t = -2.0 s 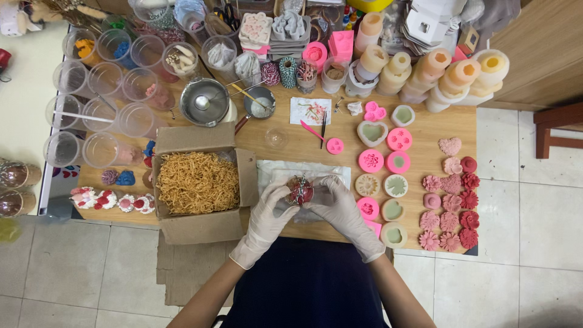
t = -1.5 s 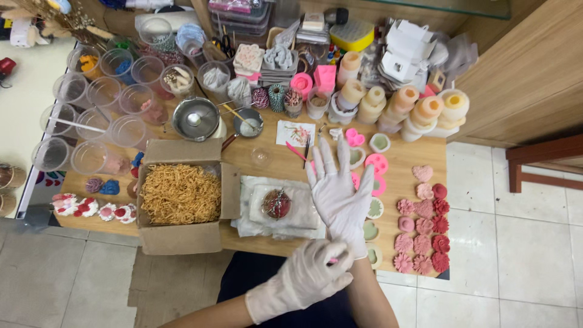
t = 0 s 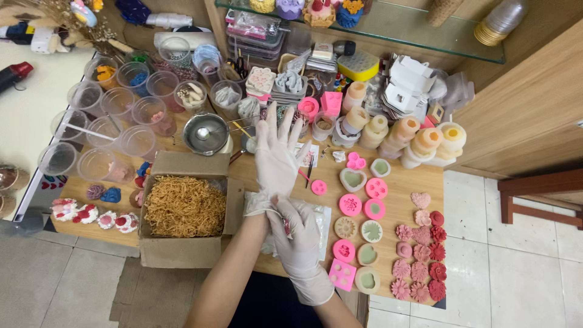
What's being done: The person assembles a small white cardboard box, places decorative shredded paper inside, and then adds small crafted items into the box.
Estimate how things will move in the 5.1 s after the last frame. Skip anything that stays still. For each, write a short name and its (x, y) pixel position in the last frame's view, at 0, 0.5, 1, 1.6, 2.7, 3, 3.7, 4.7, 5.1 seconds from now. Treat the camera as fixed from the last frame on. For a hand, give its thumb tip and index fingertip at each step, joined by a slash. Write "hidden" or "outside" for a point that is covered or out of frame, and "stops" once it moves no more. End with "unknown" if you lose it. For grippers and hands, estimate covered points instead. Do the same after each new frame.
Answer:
red candle in clear domed cup tied with twine: (285, 224) (285, 224) (279, 226) (229, 206) outside outside outside hidden hidden
left hand: (258, 125)/(274, 105) (229, 120)/(257, 96) (266, 225)/(270, 195) (242, 233)/(240, 181) outside outside outside (16, 224)/outside (134, 212)/(119, 220)
right hand: (269, 215)/(279, 199) (257, 265)/(249, 245) (276, 247)/(298, 202) (235, 231)/(258, 183) (80, 228)/(61, 167) (79, 215)/(62, 160) (83, 206)/(66, 156) (157, 167)/(155, 139) (285, 174)/(295, 155)

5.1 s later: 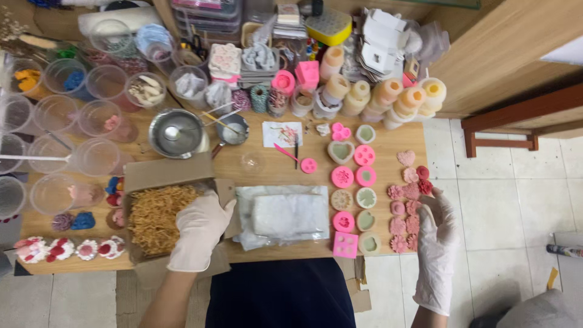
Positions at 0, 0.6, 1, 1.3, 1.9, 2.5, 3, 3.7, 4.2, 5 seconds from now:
left hand: (230, 201)/(210, 204) (244, 233)/(229, 232) (395, 268)/(368, 245) (443, 288)/(434, 253) (408, 149)/(399, 126) (382, 139)/(378, 123) (380, 127)/(375, 114) (398, 138)/(407, 123) (372, 140)/(367, 110) (359, 169)/(365, 175)
right hand: (419, 205)/(431, 186) (462, 232)/(472, 218) (476, 259)/(484, 249) (461, 268)/(468, 259) (403, 232)/(423, 211) (372, 215)/(387, 202) (368, 226)/(376, 219) (355, 252)/(360, 251) (356, 266)/(373, 249) (345, 270)/(349, 267)

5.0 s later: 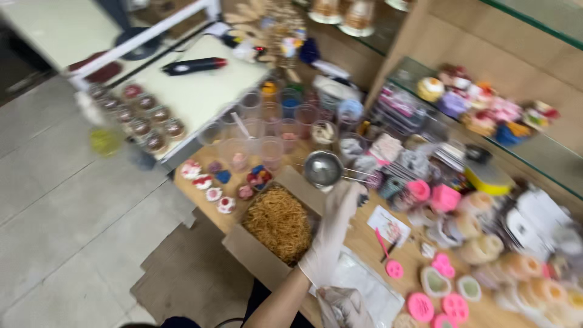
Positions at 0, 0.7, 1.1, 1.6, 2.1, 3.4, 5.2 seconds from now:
flat white cardboard box blank: (537, 217) (537, 217) (537, 217) (537, 217) (537, 217) (543, 211) (424, 321)
left hand: (345, 188)/(350, 197) (304, 201)/(299, 230) (335, 200)/(327, 228) (351, 199)/(344, 218) (403, 251)/(408, 244) (335, 250)/(343, 243) (369, 280)/(376, 271)
right hand: (318, 299)/(322, 294) (298, 327)/(297, 307) (309, 315)/(312, 304) (322, 297)/(329, 293) (430, 304)/(441, 299) (561, 232)/(558, 225) (582, 263)/outside

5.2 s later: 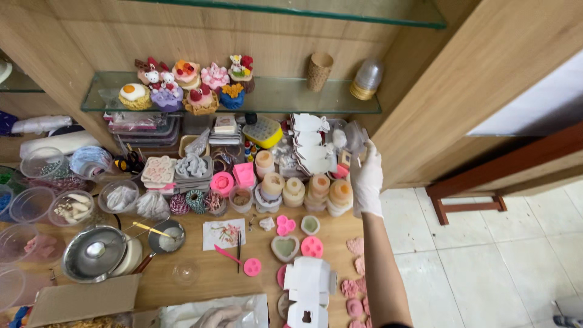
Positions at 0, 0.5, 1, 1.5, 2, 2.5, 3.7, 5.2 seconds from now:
clear plastic bag: hidden (342, 130) (334, 130) (235, 260) (213, 301) (199, 323) (209, 320) outside
larger stack of white paper liners: hidden hidden hidden (244, 267) (220, 305) outside (186, 323) (206, 313)
right hand: (354, 157)/(367, 141) (334, 136)/(355, 123) (337, 155)/(332, 139) (255, 320)/(256, 297) outside/(235, 302) outside/(236, 322) outside outside

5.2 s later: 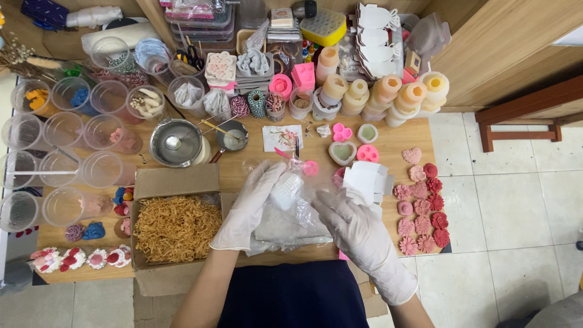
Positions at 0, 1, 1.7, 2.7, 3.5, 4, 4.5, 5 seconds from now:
clear plastic bag: (293, 193) (282, 193) (256, 172) (298, 166) (297, 175) (290, 182) (208, 163) (191, 178)
small stack of white paper liners: (281, 200) (307, 200) (317, 151) hidden (311, 147) stops
larger stack of white paper liners: (290, 183) (270, 199) (230, 183) (273, 168) (288, 173) (296, 177) (314, 151) (276, 155)
left hand: (281, 168)/(285, 165) (260, 174)/(265, 172) (215, 179)/(223, 164) (267, 175)/(265, 150) (272, 159)/(283, 158) (271, 160)/(286, 161) (140, 165)/(166, 156) (126, 182)/(154, 170)
right hand: (329, 221)/(315, 204) (324, 224)/(310, 206) (311, 142)/(312, 148) (344, 187)/(344, 170) (316, 203)/(301, 174) (326, 205)/(308, 188) (327, 167)/(314, 156) (277, 163)/(279, 160)

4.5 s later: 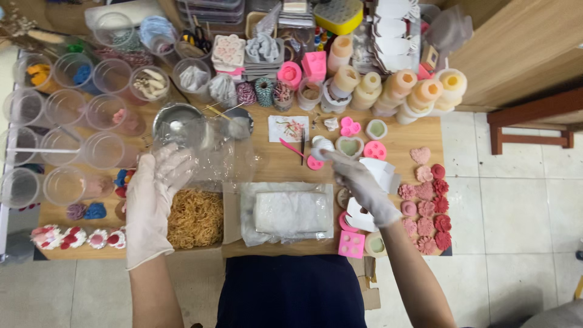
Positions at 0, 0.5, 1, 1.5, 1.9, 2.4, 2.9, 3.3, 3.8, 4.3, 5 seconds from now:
clear plastic bag: (214, 155) (199, 169) (276, 159) (412, 148) (418, 148) (406, 149) stops
larger stack of white paper liners: (324, 149) (284, 148) (289, 150) (289, 150) (289, 150) (283, 152) (294, 168) (285, 176) (275, 156) (277, 159) (281, 164)
single white paper liner: hidden hidden hidden hidden hidden hidden hidden (313, 178) (351, 220) (383, 217) (391, 212)
left hand: (145, 154)/(173, 146) (131, 171)/(160, 159) (213, 161)/(230, 154) (287, 162)/(285, 152) (277, 172)/(275, 149) (284, 155)/(289, 149) (303, 180)/(304, 159) (287, 181)/(297, 166) (281, 171)/(287, 162) (293, 170)/(298, 144) (348, 178)/(341, 174)
right hand: (336, 166)/(323, 154) (284, 156)/(286, 153) (319, 153)/(319, 141) (427, 164)/(428, 159) (433, 154)/(442, 154) (394, 180)/(418, 163) (311, 170)/(313, 157) (323, 179)/(317, 174) (359, 218)/(360, 217) (378, 214)/(381, 215) (399, 214)/(408, 220)

